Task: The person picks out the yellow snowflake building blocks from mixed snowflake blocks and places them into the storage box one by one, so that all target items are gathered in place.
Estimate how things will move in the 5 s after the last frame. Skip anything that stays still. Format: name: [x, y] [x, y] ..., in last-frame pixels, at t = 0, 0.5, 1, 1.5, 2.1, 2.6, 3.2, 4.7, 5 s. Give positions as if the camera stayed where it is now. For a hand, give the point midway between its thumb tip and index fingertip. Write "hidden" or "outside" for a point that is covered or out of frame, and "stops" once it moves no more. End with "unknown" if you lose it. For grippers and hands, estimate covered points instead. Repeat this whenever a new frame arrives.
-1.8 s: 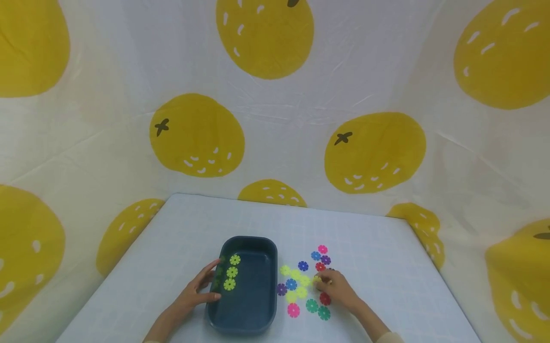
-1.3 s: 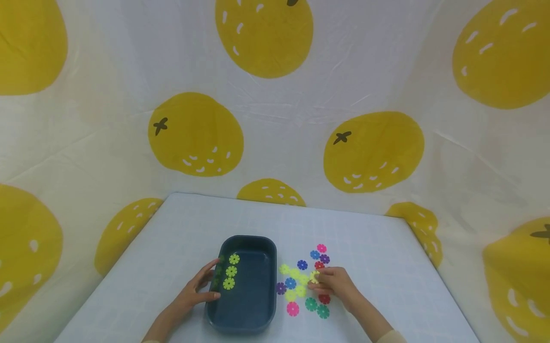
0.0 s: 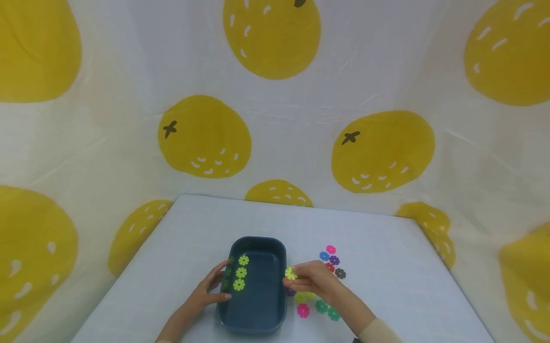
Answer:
yellow snowflake block: [290, 273] [273, 269] [259, 269] [254, 270] [253, 272] [249, 279] [241, 283] [241, 294] [238, 297]
right hand: [289, 274] [270, 269] [256, 269] [252, 272] [252, 272] [248, 280] [239, 284] [236, 295] [238, 295]

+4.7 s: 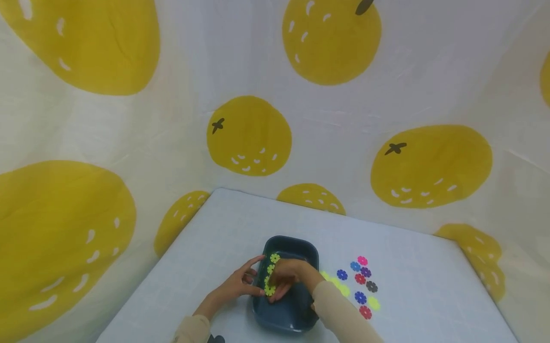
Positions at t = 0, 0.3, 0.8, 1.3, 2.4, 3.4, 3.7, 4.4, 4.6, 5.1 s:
right hand: [267, 291] [269, 291] [273, 280] [311, 260] [386, 293] [378, 303] [379, 305] [375, 302] [375, 304] [379, 310]

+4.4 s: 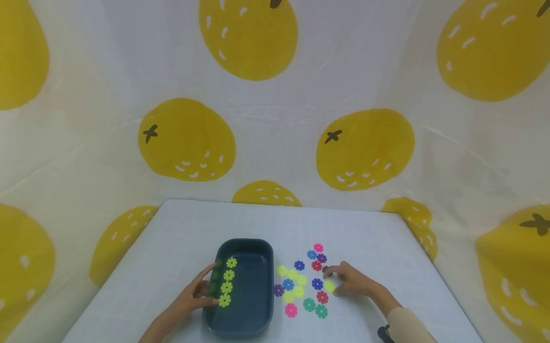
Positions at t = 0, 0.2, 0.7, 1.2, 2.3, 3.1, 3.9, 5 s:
yellow snowflake block: [329, 286] [329, 286] [334, 287] [331, 278] [283, 270] [232, 273] [225, 293] [222, 322]
right hand: [329, 287] [330, 289] [333, 294] [331, 282] [280, 269] [226, 276] [219, 295] [222, 304]

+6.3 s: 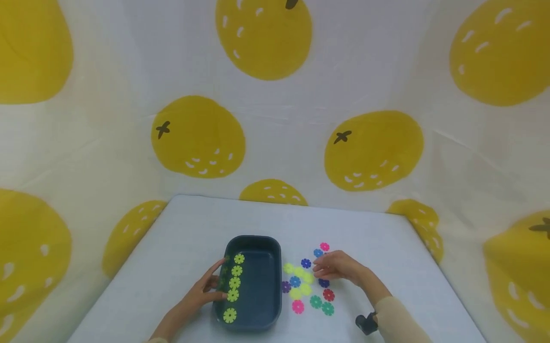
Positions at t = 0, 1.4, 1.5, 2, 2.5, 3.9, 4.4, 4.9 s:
yellow snowflake block: [308, 278] [308, 278] [308, 278] [310, 277] [307, 261] [252, 245] [252, 255] [253, 257]
right hand: [315, 266] [309, 280] [309, 281] [309, 281] [307, 261] [253, 243] [253, 257] [257, 257]

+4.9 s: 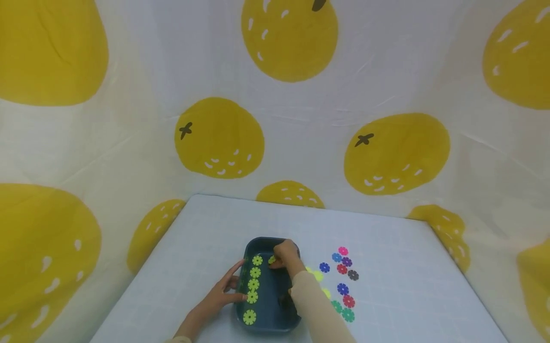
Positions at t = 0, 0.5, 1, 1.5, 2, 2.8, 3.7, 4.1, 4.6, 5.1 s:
yellow snowflake block: [307, 271] [307, 271] [307, 271] [307, 271] [307, 271] [309, 272] [318, 265] [321, 264] [321, 260] [312, 250]
right hand: [275, 259] [295, 241] [312, 259] [308, 273] [306, 274] [307, 276] [316, 266] [323, 262] [324, 258] [314, 247]

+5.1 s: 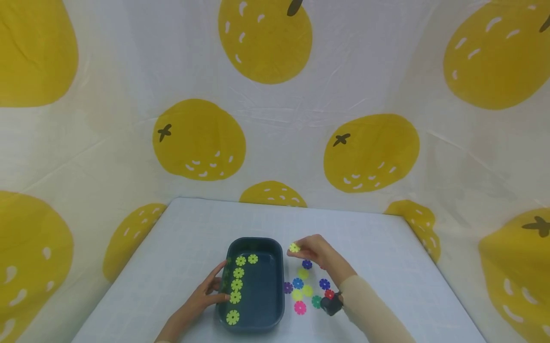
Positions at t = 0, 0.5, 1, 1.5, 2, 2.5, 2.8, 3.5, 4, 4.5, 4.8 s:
yellow snowflake block: [294, 248] [271, 240] [258, 249] [253, 266] [252, 271] stops
right hand: [295, 244] [270, 236] [259, 245] [253, 263] [261, 262] [282, 249] [301, 255] [309, 289] [308, 295] [306, 291] [306, 289]

